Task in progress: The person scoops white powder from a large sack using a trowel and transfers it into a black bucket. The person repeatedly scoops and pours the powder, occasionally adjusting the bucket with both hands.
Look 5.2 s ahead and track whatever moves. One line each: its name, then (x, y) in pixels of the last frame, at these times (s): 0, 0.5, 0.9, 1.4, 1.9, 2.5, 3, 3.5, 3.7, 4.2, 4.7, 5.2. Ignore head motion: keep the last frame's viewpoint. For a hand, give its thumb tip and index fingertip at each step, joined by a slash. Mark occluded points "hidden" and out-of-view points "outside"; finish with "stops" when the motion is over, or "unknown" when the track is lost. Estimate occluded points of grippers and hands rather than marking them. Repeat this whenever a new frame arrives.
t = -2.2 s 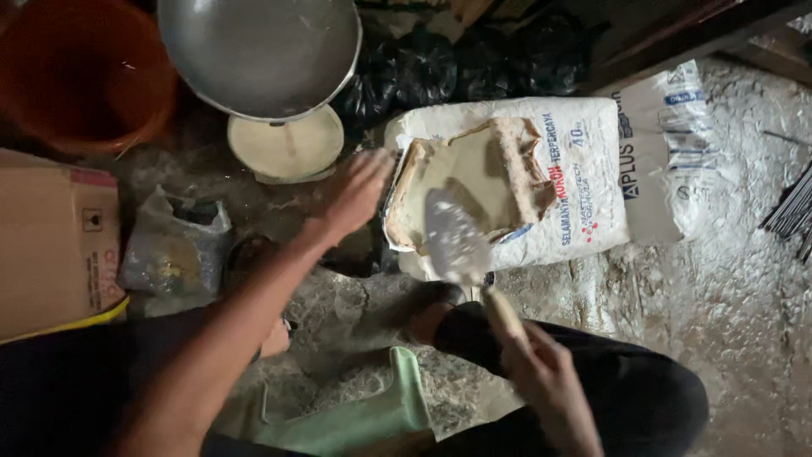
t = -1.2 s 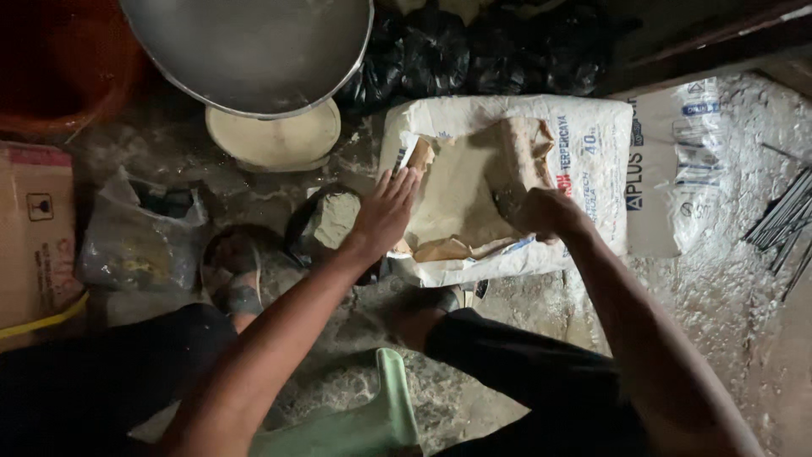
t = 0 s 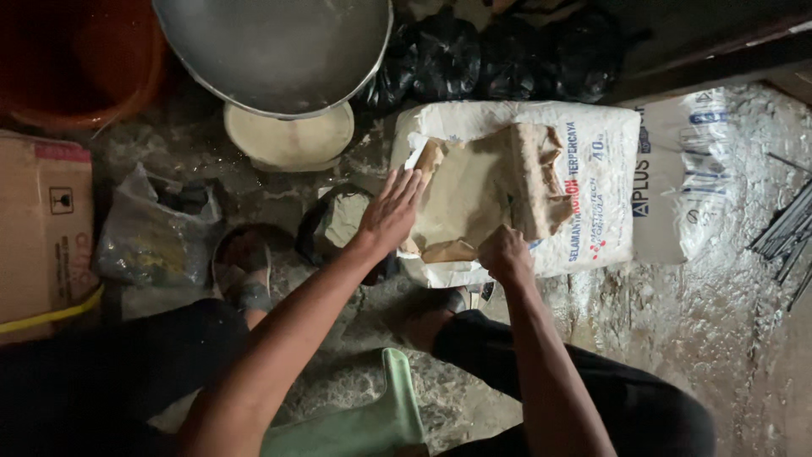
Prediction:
metal trowel with wooden handle: (510, 218) (503, 240) (509, 226) (513, 169) (498, 176) (499, 170) (470, 217) (483, 217) (474, 212) (513, 242) (502, 247) (495, 242)
left hand: (412, 213)/(422, 183) (414, 215)/(424, 183) (417, 218)/(426, 183) (419, 211)/(435, 182) (425, 220)/(439, 188) (425, 224)/(434, 194) (416, 220)/(429, 194) (408, 218)/(429, 188) (407, 223)/(428, 187) (419, 221)/(430, 190) (417, 224)/(433, 195) (413, 220)/(429, 190)
right hand: (487, 252)/(487, 258) (478, 262)/(485, 265) (480, 244)/(484, 234) (475, 165)/(492, 167) (464, 132)/(481, 124) (485, 153)/(491, 145) (438, 187)/(447, 195) (449, 201)/(455, 198) (438, 196)/(447, 195) (497, 254)/(518, 233) (515, 280)/(513, 268) (502, 287)/(491, 261)

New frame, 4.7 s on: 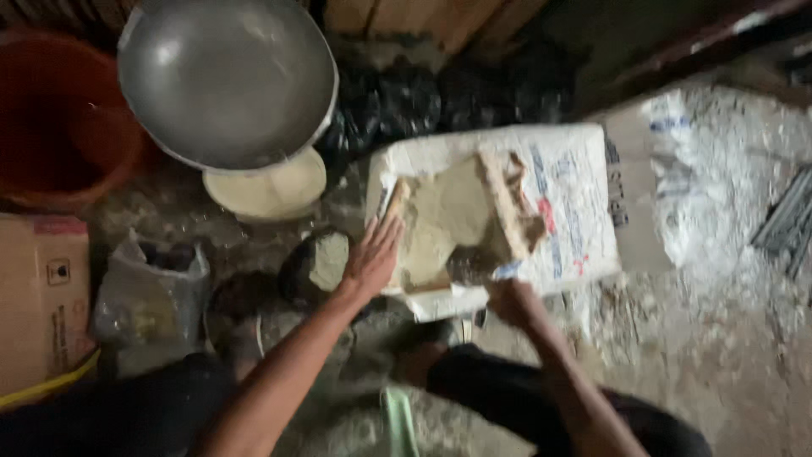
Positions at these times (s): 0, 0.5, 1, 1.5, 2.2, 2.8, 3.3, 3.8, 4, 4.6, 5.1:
metal trowel with wooden handle: (477, 269) (465, 265) (440, 260) (466, 236) (419, 258) (436, 257) (452, 294) (328, 320) (325, 326) (324, 299) (320, 311)
left hand: (389, 256)/(401, 226) (387, 252)/(398, 222) (388, 257)/(396, 225) (380, 256)/(392, 225) (381, 264)/(379, 226) (385, 265)/(387, 228) (308, 280)/(295, 246) (287, 293)/(260, 262) (273, 291)/(260, 260) (291, 291)/(269, 266) (282, 291)/(268, 265)
right hand: (493, 301)/(491, 289) (476, 308)/(464, 284) (454, 305)/(451, 279) (474, 294)/(475, 262) (422, 306)/(426, 282) (433, 311)/(450, 283) (467, 376)/(474, 334) (360, 394)/(374, 345) (358, 400)/(369, 350) (332, 338)/(337, 326) (346, 357)/(347, 341)

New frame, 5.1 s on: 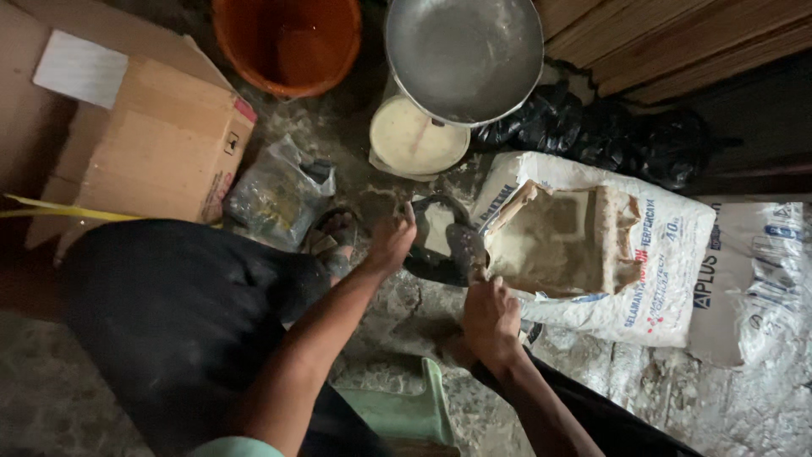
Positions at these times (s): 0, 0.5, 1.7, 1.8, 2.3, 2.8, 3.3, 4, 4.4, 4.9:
metal trowel with wooden handle: (469, 254) (473, 262) (478, 266) (487, 267) (590, 279) (539, 266) (530, 259) (582, 279) (555, 291) (477, 275)
left hand: (405, 232)/(406, 205) (403, 232)/(414, 210) (415, 239)/(415, 208) (425, 238)/(420, 206) (508, 236)/(534, 210) (513, 224)/(526, 201) (514, 217)/(517, 191) (511, 241)/(528, 215) (440, 232)/(444, 199) (412, 228)/(424, 198)
right hand: (481, 298)/(481, 287) (471, 329)/(481, 293) (483, 337)/(494, 291) (491, 345)/(498, 293) (589, 334)/(594, 305) (528, 313)/(535, 281) (523, 302)/(536, 285) (572, 337)/(586, 312) (558, 369)/(570, 336) (495, 351)/(504, 318)

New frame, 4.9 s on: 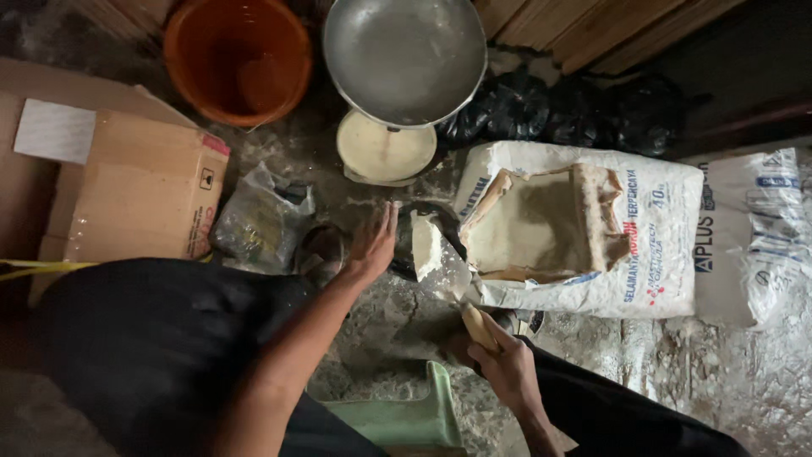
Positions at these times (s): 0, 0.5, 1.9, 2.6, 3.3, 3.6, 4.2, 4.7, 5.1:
metal trowel with wooden handle: (449, 275) (440, 259) (545, 235) (504, 236) (532, 248) (546, 269) (499, 293) (431, 275) (425, 252)
left hand: (388, 238)/(394, 206) (391, 242)/(394, 210) (485, 216)/(487, 203) (483, 214)/(489, 198) (482, 230)/(490, 205) (463, 229)/(487, 202) (396, 234)/(399, 202) (387, 231)/(384, 205) (389, 231)/(383, 211)
right hand: (474, 349)/(483, 314) (448, 301)/(446, 281) (525, 271)/(541, 266) (489, 261)/(501, 252) (514, 283)/(522, 275) (536, 316)/(534, 304) (508, 360)/(510, 331) (440, 332)/(441, 311) (435, 288)/(437, 273)

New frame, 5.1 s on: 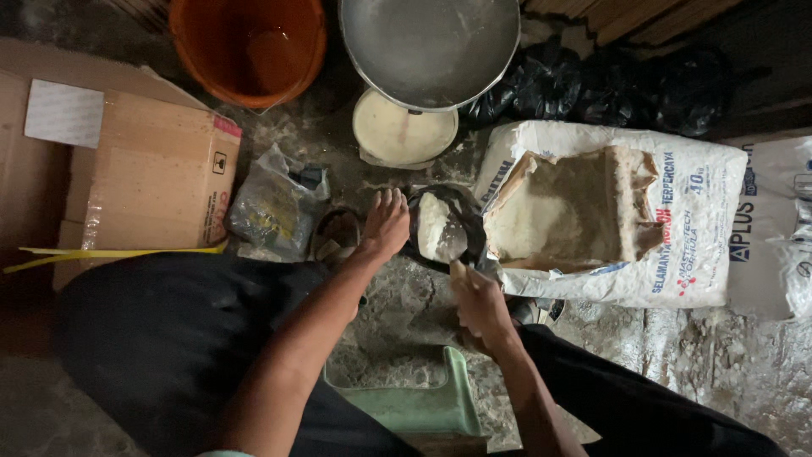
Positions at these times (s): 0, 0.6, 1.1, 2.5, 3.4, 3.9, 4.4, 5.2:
metal trowel with wooden handle: (447, 242) (451, 240) (449, 240) (454, 256) (541, 300) (615, 236) (572, 225) (552, 227)
left hand: (408, 218)/(401, 197) (409, 218)/(405, 200) (409, 221)/(406, 201) (413, 229)/(402, 206) (437, 216)/(464, 190) (518, 216)/(526, 195) (509, 216)/(520, 185) (509, 225)/(523, 195)
right hand: (457, 280)/(459, 264) (478, 293)/(468, 283) (446, 286)/(448, 262) (464, 281)/(464, 283) (573, 381)/(551, 341) (599, 276)/(607, 252) (554, 265)/(559, 256) (542, 266)/(551, 258)

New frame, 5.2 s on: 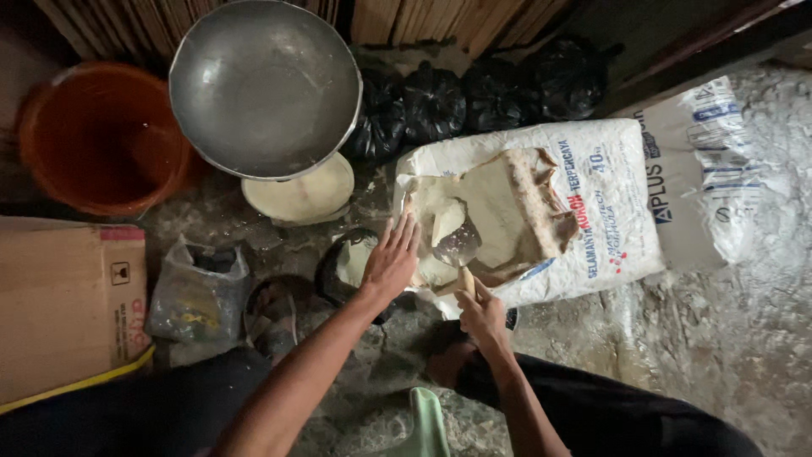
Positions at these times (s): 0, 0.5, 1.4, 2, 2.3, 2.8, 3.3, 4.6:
metal trowel with wooden handle: (458, 249) (484, 280) (345, 319) (366, 312) (360, 295) (358, 305) (357, 302) (347, 298)
left hand: (415, 260)/(419, 226) (387, 283)/(389, 252) (312, 305)/(322, 274) (328, 303)/(326, 269) (331, 316)/(330, 289) (326, 312)/(326, 295) stops
right hand: (456, 292)/(468, 278) (494, 351)/(500, 322) (371, 394)/(370, 355) (387, 373)/(384, 351) (372, 339)/(379, 321) (372, 365)/(377, 340) (366, 345)/(367, 326) (368, 344)/(365, 320)

